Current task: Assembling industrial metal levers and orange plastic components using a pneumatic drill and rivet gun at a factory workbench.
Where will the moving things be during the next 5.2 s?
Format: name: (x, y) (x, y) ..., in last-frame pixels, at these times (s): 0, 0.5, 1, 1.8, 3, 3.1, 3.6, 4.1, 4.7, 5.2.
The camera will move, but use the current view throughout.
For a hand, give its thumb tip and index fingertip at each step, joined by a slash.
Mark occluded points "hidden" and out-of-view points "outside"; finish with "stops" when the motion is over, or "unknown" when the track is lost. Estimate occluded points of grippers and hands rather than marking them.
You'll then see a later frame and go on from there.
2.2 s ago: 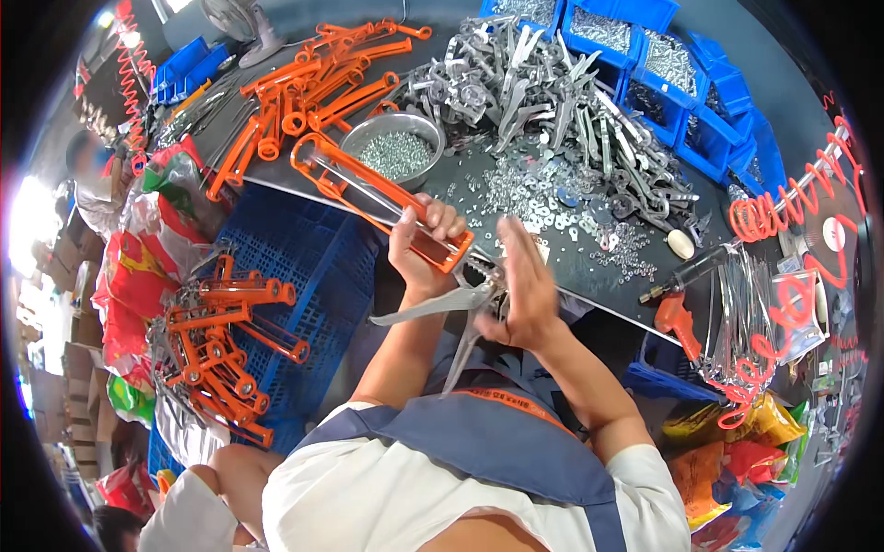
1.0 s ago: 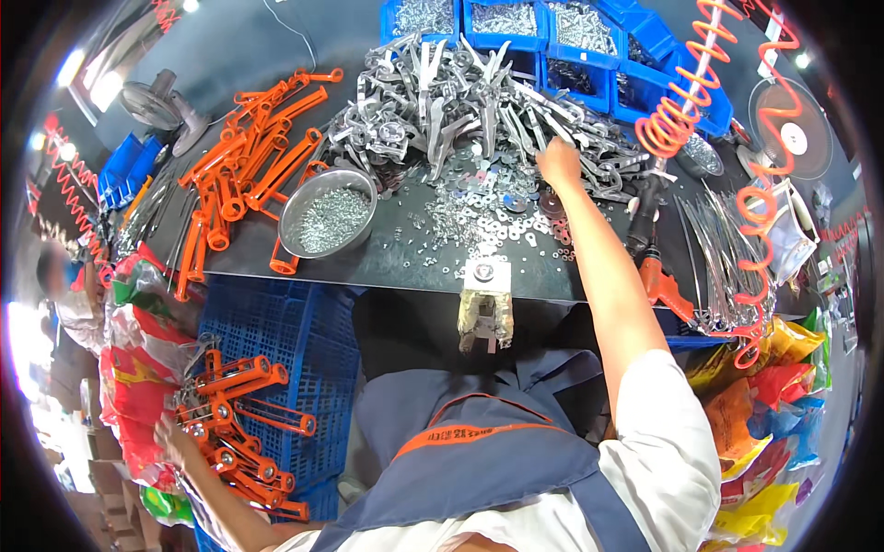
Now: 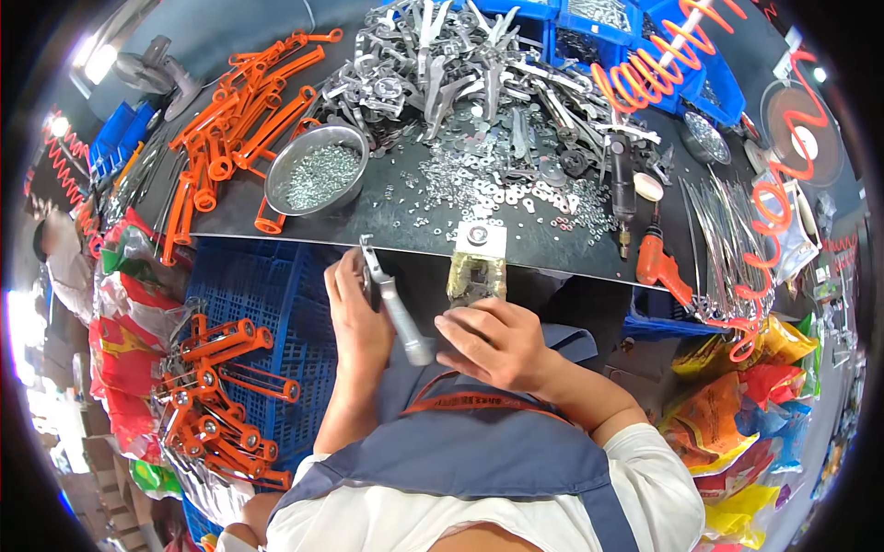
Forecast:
silver metal lever handle: (387, 293) (349, 387) (400, 297) (419, 280) (385, 327) (384, 333) (392, 335) (397, 329) (419, 317) (435, 324)
small flat metal plate: hidden hidden hidden hidden hidden hidden hidden (537, 186) (557, 245) (435, 310)
left hand: (383, 283)/(357, 250) (362, 380)/(343, 345) (408, 314)/(391, 283) (433, 304)/(420, 288) (376, 317)/(369, 306) (377, 321)/(370, 309) (385, 317)/(382, 304) (382, 307)/(383, 296) (413, 296)/(410, 288) (430, 299)/(429, 294)
right hand: (454, 335)/(456, 316) (498, 199)/(493, 191) (503, 227)/(505, 216) (448, 303)/(452, 296) (422, 165)/(410, 158) (429, 165)/(421, 162) (481, 144)/(479, 134) (531, 185)/(532, 176) (550, 247)/(552, 245) (455, 321)/(448, 311)

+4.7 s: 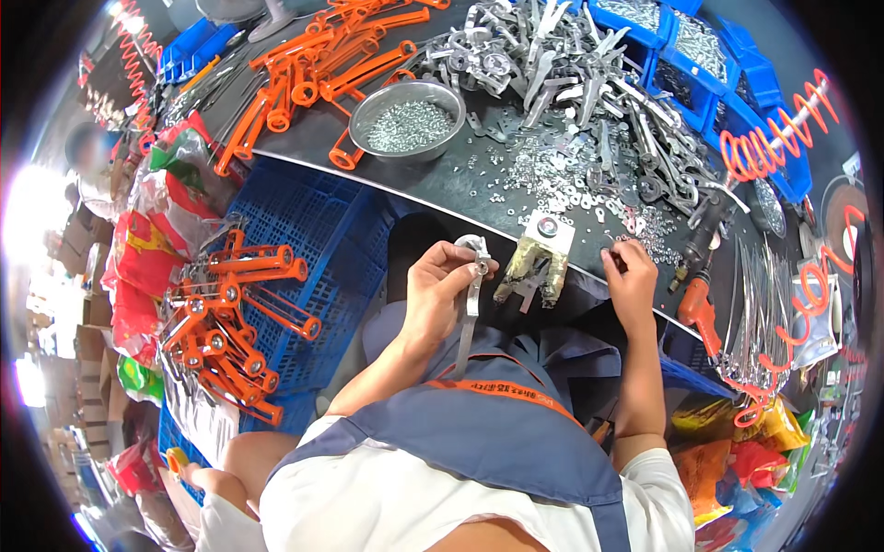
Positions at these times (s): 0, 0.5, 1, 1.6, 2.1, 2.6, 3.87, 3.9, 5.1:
silver metal lever handle: (474, 287) (485, 298) (488, 302) (402, 265) (452, 290) (449, 255) (523, 304) (529, 301) (513, 277)
small flat metal plate: (616, 258) (495, 283) (499, 282) (479, 269) (461, 257) (455, 241) hidden hidden hidden
long steel push rod: hidden hidden hidden (739, 327) (700, 352) (518, 281) hidden hidden (570, 345)
left hand: (474, 265)/(473, 256) (488, 272)/(488, 268) (494, 283)/(495, 267) (391, 248)/(408, 218) (461, 275)/(452, 233) (455, 256)/(441, 219) (453, 326)/(467, 285) (450, 319)/(459, 281) (550, 286)/(562, 264)
right hand: (609, 258)/(612, 257) (509, 300)/(508, 287) (503, 303)/(507, 287) (717, 345)/(725, 351) (699, 365)/(691, 371) (575, 350)/(571, 318) (562, 310)/(559, 299) (566, 315)/(560, 301) (630, 201)/(635, 198)

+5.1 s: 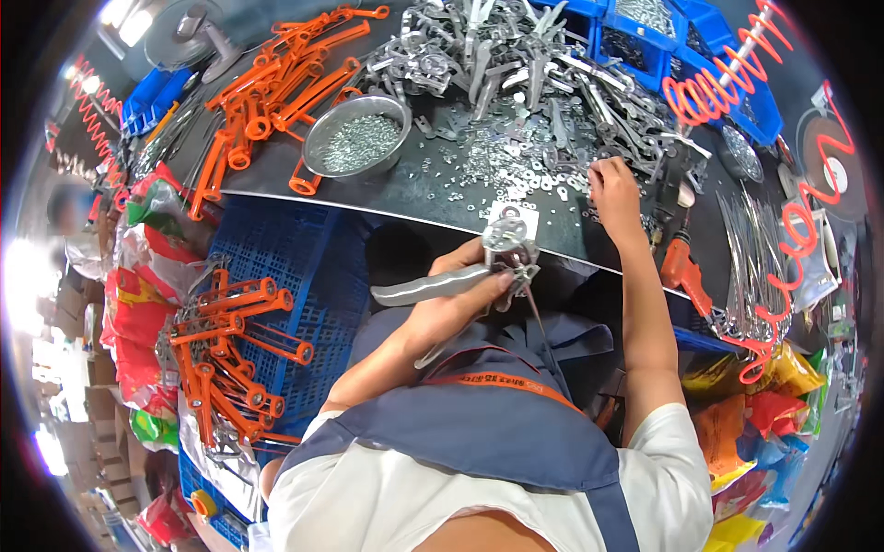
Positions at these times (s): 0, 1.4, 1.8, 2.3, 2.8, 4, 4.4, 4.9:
silver metal lever handle: (472, 273) (481, 274) (491, 302) (495, 307) (452, 312) (478, 312) (490, 321) (407, 323)
long steel push rod: (541, 331) (546, 320) (542, 332) (539, 343) (507, 327) (533, 338) (506, 333) (477, 328)
left hand: (511, 276)/(521, 252) (511, 289)/(513, 270) (521, 319)/(523, 303) (516, 319)/(520, 304) (480, 318)/(479, 309) (500, 319)/(506, 305) (513, 330)/(520, 312) (428, 326)/(425, 309)
right hand: (590, 175)/(594, 171) (525, 264)/(517, 250) (525, 308)/(516, 285) (523, 176)/(520, 171) (484, 172)/(492, 148) (584, 145)/(572, 138) (516, 115)/(511, 109) (535, 124)/(531, 113)

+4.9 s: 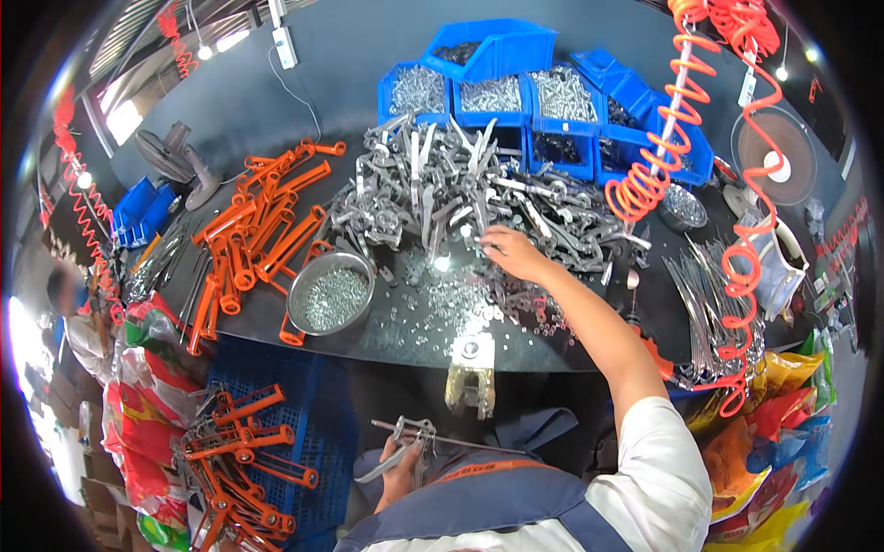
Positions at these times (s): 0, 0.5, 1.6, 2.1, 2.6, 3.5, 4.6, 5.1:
silver metal lever handle: (401, 447) hidden hidden hidden hidden hidden (459, 432) (452, 411)
long steel push rod: (463, 443) hidden hidden hidden hidden hidden (502, 439) hidden
handful of small metal springs: hidden hidden (425, 90) (428, 94) (429, 92) (455, 255) (463, 274) (463, 274)
right hand: (485, 254)/(480, 244) (442, 122)/(445, 107) (426, 112)/(419, 79) (426, 110)/(417, 86) (428, 99)/(416, 85) (465, 270)/(448, 239) (491, 251)/(490, 253) (487, 255)/(491, 245)

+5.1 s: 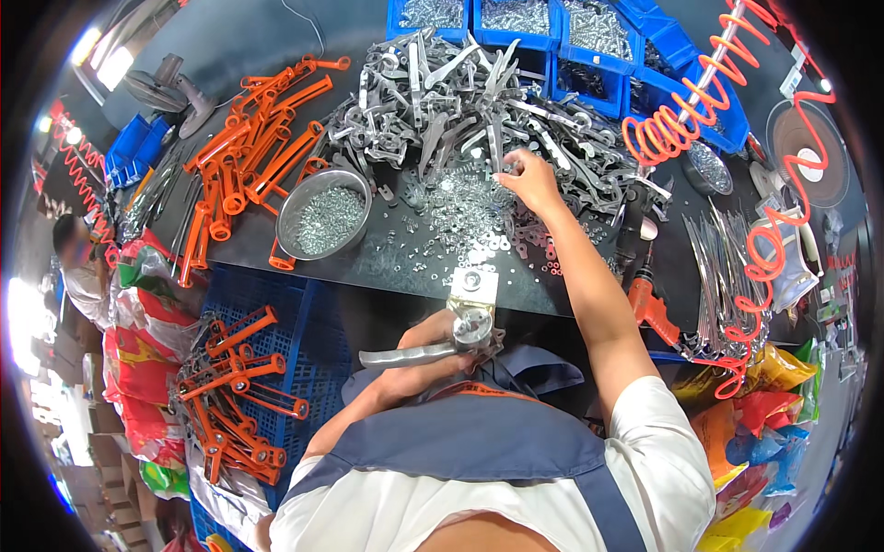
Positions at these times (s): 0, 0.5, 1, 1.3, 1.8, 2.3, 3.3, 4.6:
silver metal lever handle: (445, 348) (487, 341) (551, 337) (554, 344) (543, 346) (471, 337) (442, 359) (465, 346)
long steel push rod: hidden hidden hidden hidden (555, 377) (520, 345) hidden hidden
single small metal spring: (499, 177) (498, 283) (573, 293) (595, 311) (575, 313) hidden hidden hidden
left hand: (475, 362)/(486, 338) (508, 347)/(508, 332) (564, 355)/(563, 343) (568, 360)/(567, 349) (557, 359)/(554, 336) (486, 349)/(476, 291) (458, 349)/(459, 326) (470, 359)/(472, 353)
right hand: (495, 178)/(500, 168) (497, 283)/(498, 272) (575, 291)/(582, 279) (598, 293)/(605, 283) (574, 324)/(574, 319) (528, 358)/(529, 338) (452, 386)/(453, 385) (463, 349)/(465, 339)

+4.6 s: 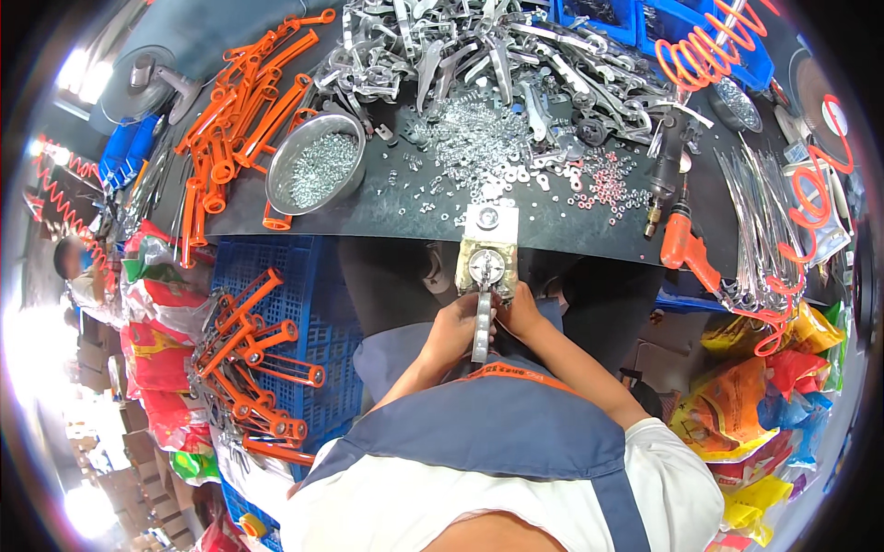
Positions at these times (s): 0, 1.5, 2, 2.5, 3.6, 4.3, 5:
black plastic ring: (591, 131) (539, 196) (489, 273) stops
orange caulking gun frame: hidden hidden hidden hidden (189, 227) (219, 202) (280, 125)
left hand: (491, 310)/(493, 304) (442, 290)/(445, 274) (479, 292)/(482, 281) (485, 291)/(489, 285) (209, 196)/(183, 196) (224, 177)/(223, 185) (275, 170)/(267, 162)
right hand: (483, 299)/(485, 289) (554, 200)/(553, 189) (514, 274)/(503, 260) (520, 275)/(503, 258) (595, 162)/(598, 159) (589, 174)/(590, 163) (579, 170)/(583, 160)

